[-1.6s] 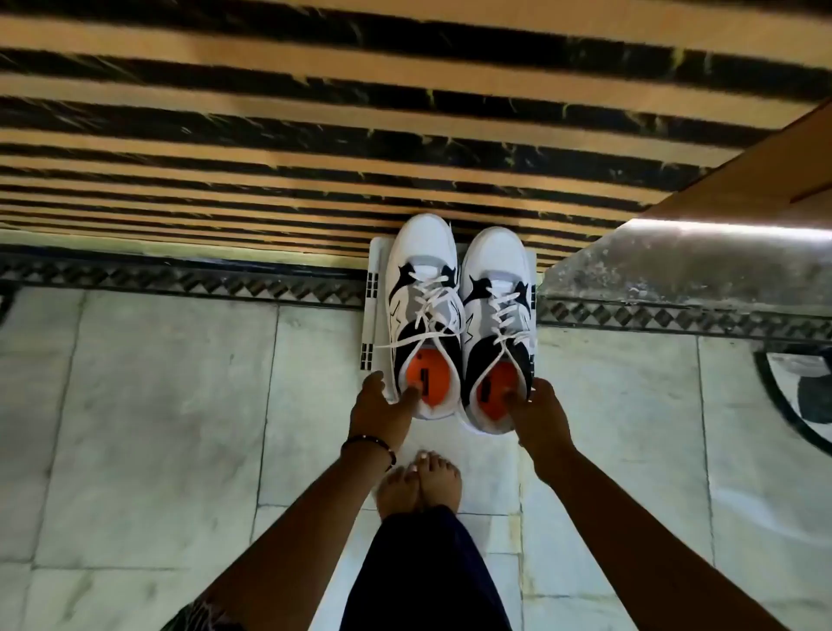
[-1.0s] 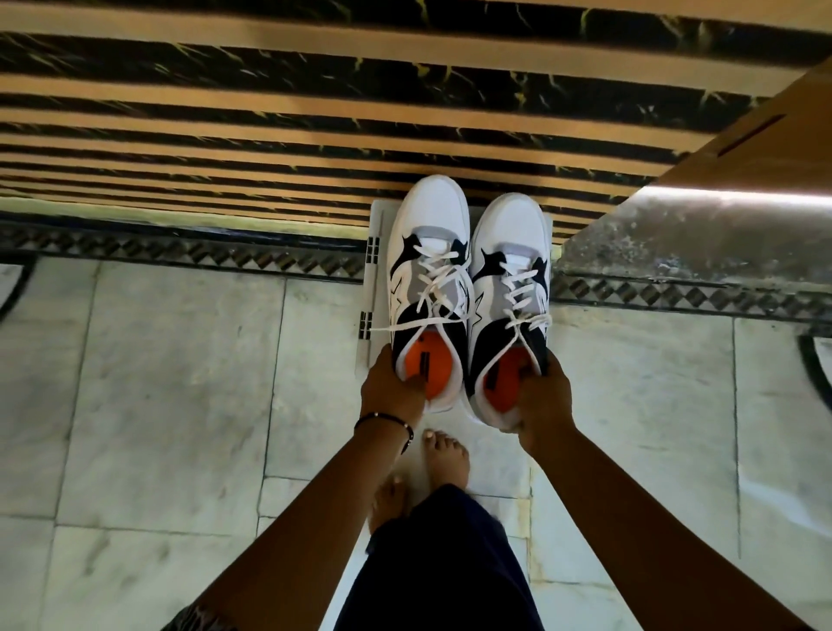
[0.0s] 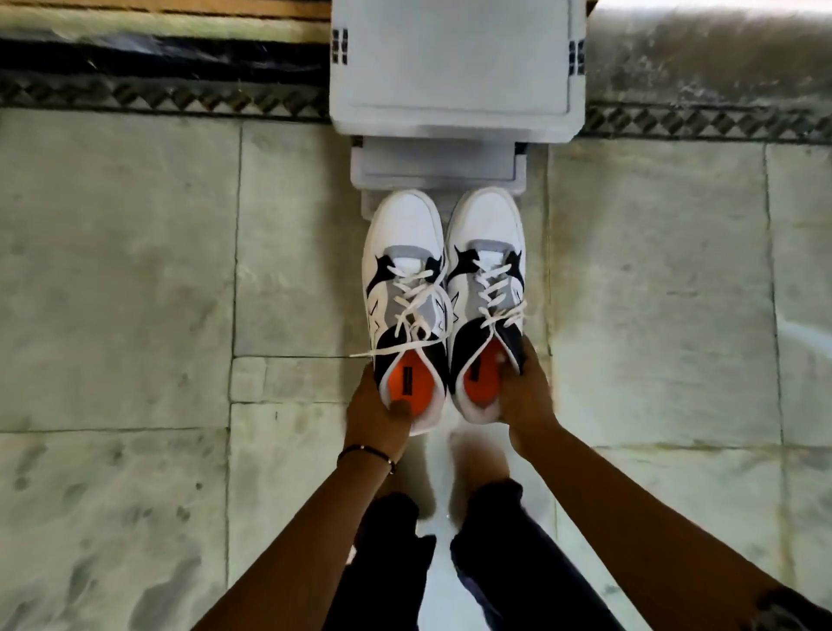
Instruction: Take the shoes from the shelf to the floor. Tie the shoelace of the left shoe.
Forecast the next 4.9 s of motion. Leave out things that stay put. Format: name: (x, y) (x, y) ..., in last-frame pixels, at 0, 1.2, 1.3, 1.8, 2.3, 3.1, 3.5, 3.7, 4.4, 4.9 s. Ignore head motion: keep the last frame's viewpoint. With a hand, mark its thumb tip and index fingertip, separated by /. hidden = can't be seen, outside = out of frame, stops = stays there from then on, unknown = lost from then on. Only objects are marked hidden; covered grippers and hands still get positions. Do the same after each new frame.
white and black sneaker with orange insole: (407, 310) (406, 315) (407, 319) (406, 324) stops
white and black sneaker with orange insole: (486, 304) (458, 318) stops
left hand: (401, 403)/(388, 356) (410, 346)/(392, 312) (411, 334)/(388, 289) (415, 296)/(416, 303) (413, 258)/(420, 254) (418, 253)/(428, 256) (408, 288)/(415, 286) (418, 305)/(423, 297) (411, 280)/(414, 286) (377, 264)/(378, 273)
right hand: (500, 355)/(504, 328) (471, 343)/(478, 321) (469, 327)/(488, 294) (425, 304)/(424, 306) (420, 297)/(429, 296) (398, 286)/(403, 286) (417, 271)/(419, 284) (412, 277)/(409, 282) (417, 282)/(415, 277) (438, 270)/(454, 280)

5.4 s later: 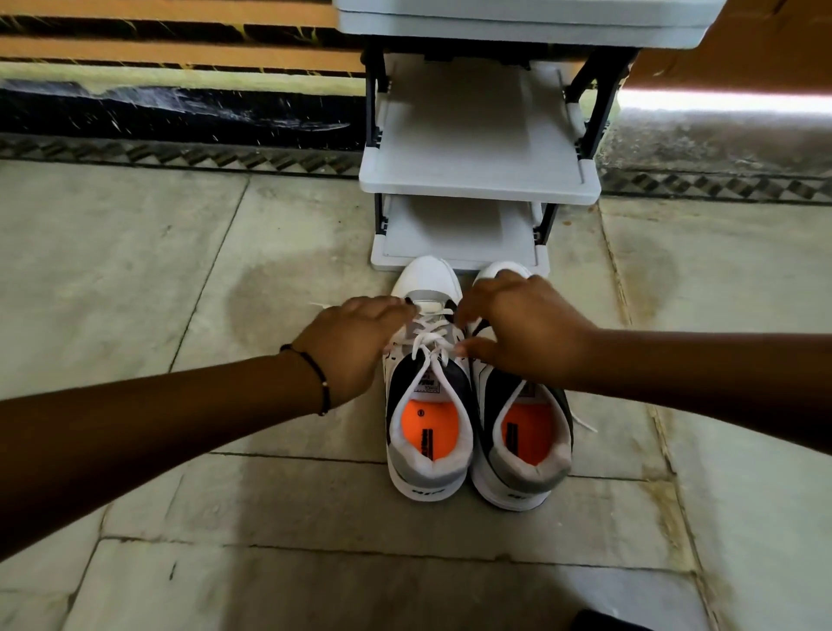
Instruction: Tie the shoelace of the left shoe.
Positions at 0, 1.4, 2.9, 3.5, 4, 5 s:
left hand: (385, 346)/(414, 303) (361, 337)/(370, 346) (432, 322)/(426, 319) (425, 319)/(413, 314) (434, 312)/(437, 303) (422, 327)/(439, 323)
right hand: (452, 344)/(452, 317) (467, 363)/(468, 371) (434, 323)/(419, 318) (434, 321)/(417, 314) (443, 306)/(430, 312) (437, 334)/(446, 335)

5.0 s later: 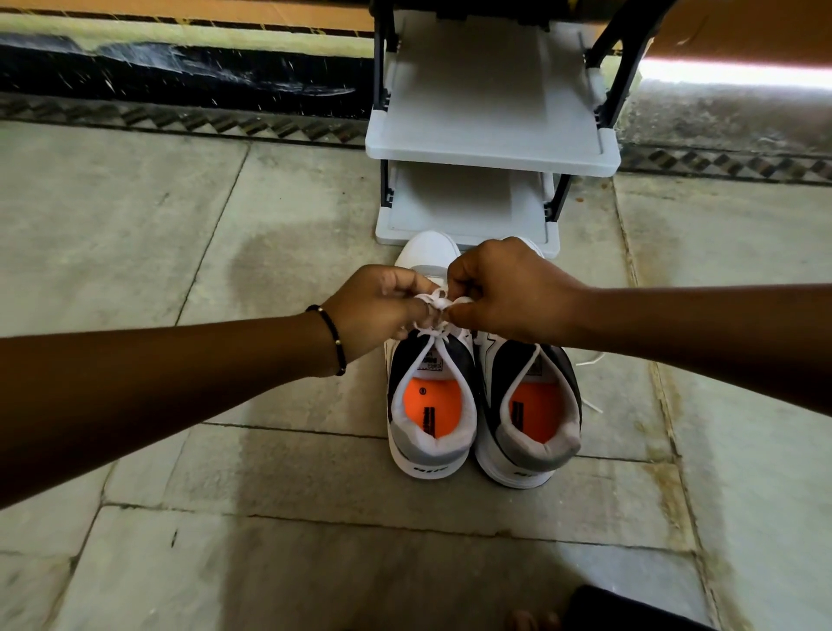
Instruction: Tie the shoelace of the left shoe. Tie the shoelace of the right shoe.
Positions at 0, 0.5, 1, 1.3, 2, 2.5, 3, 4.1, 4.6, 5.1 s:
white and black sneaker with orange insole: (525, 359) (525, 359) (525, 359) (525, 359) (526, 359) (527, 357) (532, 354) (556, 357) stops
left hand: (430, 303)/(448, 299) (422, 277)/(428, 294) (385, 297)/(387, 312) (379, 295)/(378, 310) (513, 408)/(498, 333) (480, 403)/(474, 348) (543, 342)/(521, 315) (555, 222)/(568, 225) (586, 267)/(553, 268) (577, 202)/(582, 208)
right hand: (446, 310)/(455, 311) (456, 306)/(437, 288) (493, 352)/(451, 321) (491, 356)/(457, 329) (561, 355)/(548, 331) (556, 380)/(562, 358) (540, 302)/(538, 317) (574, 212)/(561, 244) (582, 251)/(572, 247) (592, 225)/(588, 213)

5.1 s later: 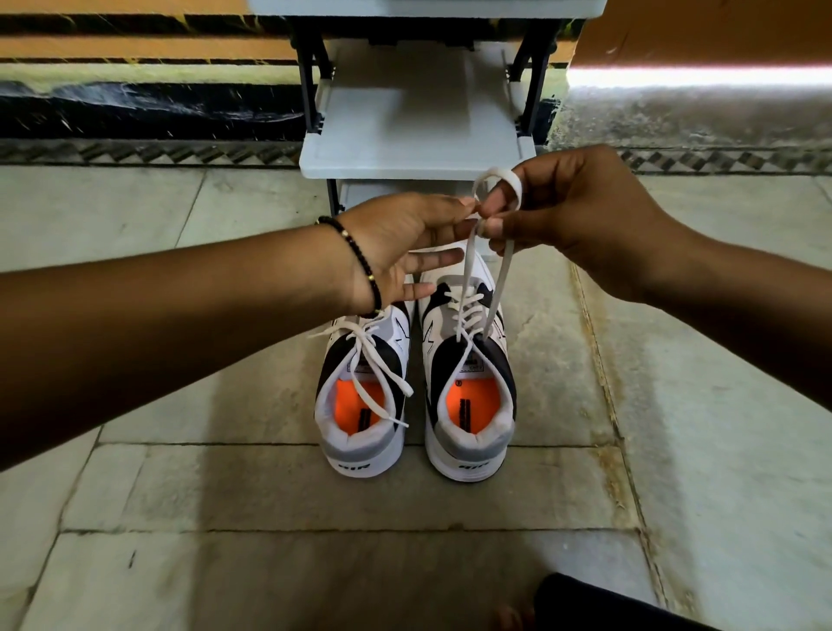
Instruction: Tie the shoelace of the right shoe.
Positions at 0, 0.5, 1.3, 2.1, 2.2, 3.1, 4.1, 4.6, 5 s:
left hand: (472, 207)/(481, 212) (469, 210)/(475, 197) (394, 294)/(397, 264) (447, 282)/(456, 284) (448, 281)/(453, 284) (443, 312)/(450, 321) (448, 295)/(442, 324) (465, 282)/(486, 271) (462, 287)/(495, 282)
right hand: (486, 226)/(481, 216) (495, 216)/(480, 209) (521, 273)/(511, 256) (480, 281)/(475, 289) (492, 281)/(490, 288) (496, 333)/(500, 344) (498, 329)/(499, 359) (483, 271)/(465, 272) (484, 290)/(458, 272)

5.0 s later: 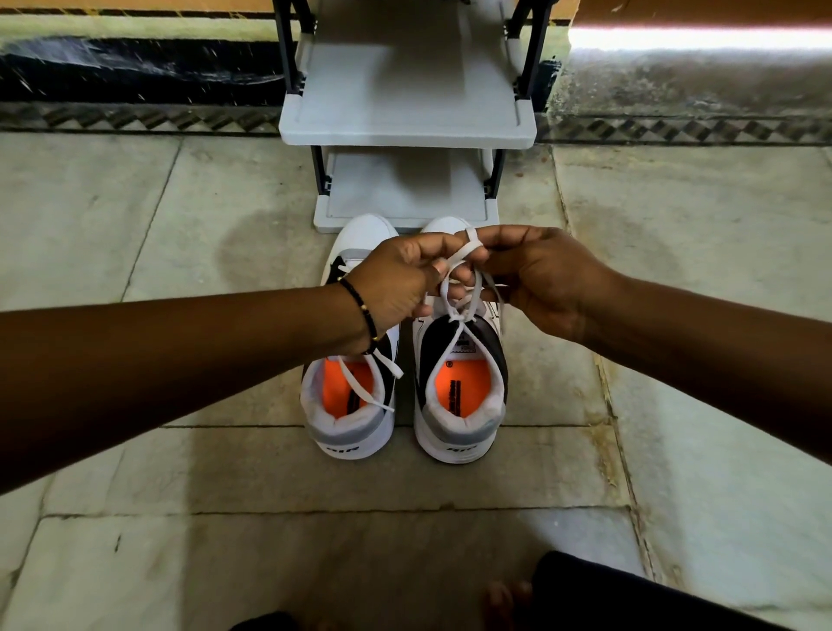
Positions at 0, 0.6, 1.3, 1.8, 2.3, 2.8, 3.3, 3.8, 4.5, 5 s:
left hand: (454, 263)/(489, 258) (474, 271)/(475, 267) (465, 253)/(453, 257) (472, 279)/(459, 263) (461, 276)/(459, 262) (468, 269)/(468, 266) (464, 290)/(459, 255) (461, 287)/(465, 277) (455, 263)/(454, 267) (398, 274)/(400, 286)
right hand: (478, 266)/(451, 248) (477, 274)/(465, 264) (469, 265)/(464, 260) (476, 277)/(466, 279) (470, 297)/(456, 278) (479, 275)/(465, 267) (475, 280)/(462, 266) (468, 286)/(475, 281) (474, 278)/(463, 267) (522, 317)/(495, 321)

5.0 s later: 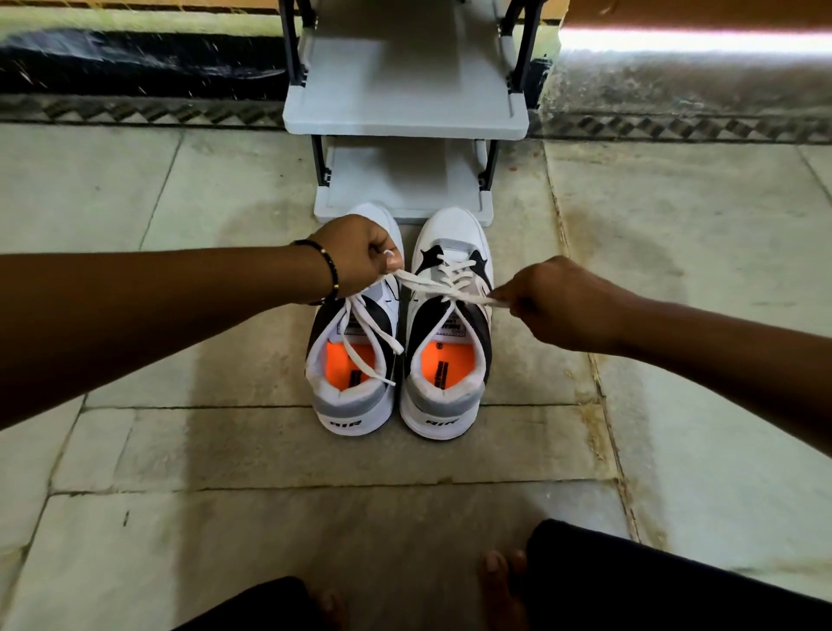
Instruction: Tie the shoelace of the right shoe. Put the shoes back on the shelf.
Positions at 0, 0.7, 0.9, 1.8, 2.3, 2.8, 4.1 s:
white and black sneaker with orange insole: (355, 316) (355, 316) (355, 316) (363, 286) (354, 267) hidden outside
white and black sneaker with orange insole: (447, 319) (452, 323) (449, 323) (447, 300) (471, 258) hidden outside
left hand: (398, 258)/(400, 270) (393, 266)/(394, 276) (373, 257)/(354, 244) (380, 341)/(341, 273) (321, 306)/(311, 269) unknown
right hand: (515, 298)/(490, 303) (519, 312)/(492, 320) (495, 336)/(489, 309) (455, 326)/(478, 286) (496, 285)/(502, 229) unknown

